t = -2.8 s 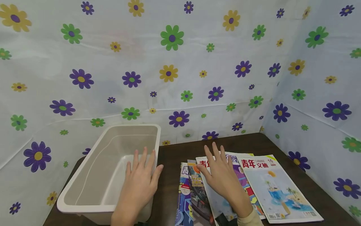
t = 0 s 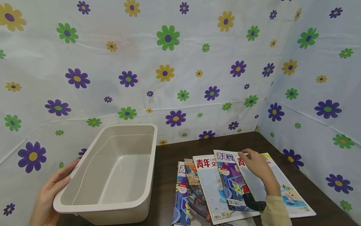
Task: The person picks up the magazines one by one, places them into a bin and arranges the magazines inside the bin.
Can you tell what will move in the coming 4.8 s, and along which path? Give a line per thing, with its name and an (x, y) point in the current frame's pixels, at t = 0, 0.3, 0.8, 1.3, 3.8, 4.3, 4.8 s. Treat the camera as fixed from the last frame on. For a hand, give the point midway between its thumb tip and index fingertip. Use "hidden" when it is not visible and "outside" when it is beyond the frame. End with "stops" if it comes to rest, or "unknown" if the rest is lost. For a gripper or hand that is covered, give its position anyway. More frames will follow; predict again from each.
white and blue magazine with popsicle island cover: (272, 184) (272, 184) (272, 184) (272, 184) hidden hidden (246, 168)
right hand: (242, 154) (250, 157) (260, 162) (274, 166) unknown

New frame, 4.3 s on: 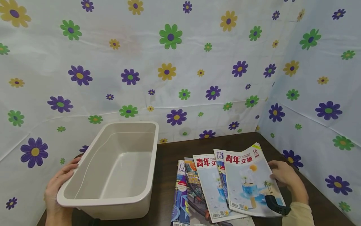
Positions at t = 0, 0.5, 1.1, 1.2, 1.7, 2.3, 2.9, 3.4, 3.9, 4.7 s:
white and blue magazine with popsicle island cover: hidden (245, 167) (225, 149) (219, 146) (185, 135) (138, 139) (121, 148) (114, 150) (115, 152) (128, 177)

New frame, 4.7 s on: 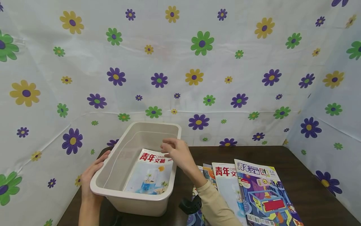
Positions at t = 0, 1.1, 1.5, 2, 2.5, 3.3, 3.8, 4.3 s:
right hand: (161, 144) (162, 144) (167, 146) (172, 147) (180, 150) (199, 156) (211, 153) (221, 153)

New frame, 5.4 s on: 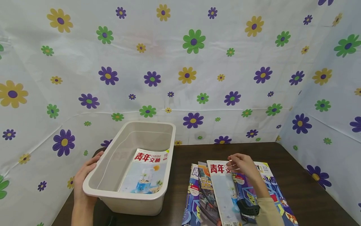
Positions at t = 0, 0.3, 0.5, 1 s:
right hand: (231, 159) (234, 162) (235, 164) (239, 166)

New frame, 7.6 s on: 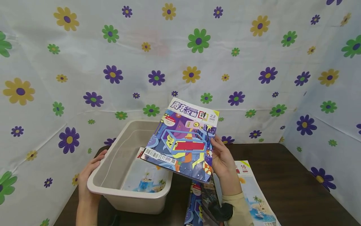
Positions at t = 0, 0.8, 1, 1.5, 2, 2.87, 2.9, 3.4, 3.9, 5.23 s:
purple cartoon cover magazine: (184, 138) (163, 139) (159, 141) (150, 144) (147, 172) stops
right hand: (213, 135) (191, 135) (187, 136) (178, 139) (169, 143) (167, 143) (167, 143) (170, 143) (175, 142) (203, 146)

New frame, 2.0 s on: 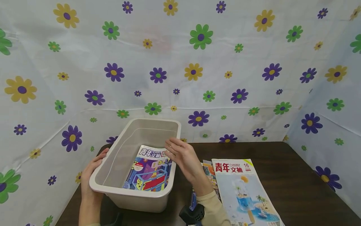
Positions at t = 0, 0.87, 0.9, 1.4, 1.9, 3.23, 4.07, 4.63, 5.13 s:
right hand: (170, 142) (169, 142) (169, 142) (172, 142) (176, 141) (205, 145) (226, 149) (239, 151) (249, 157)

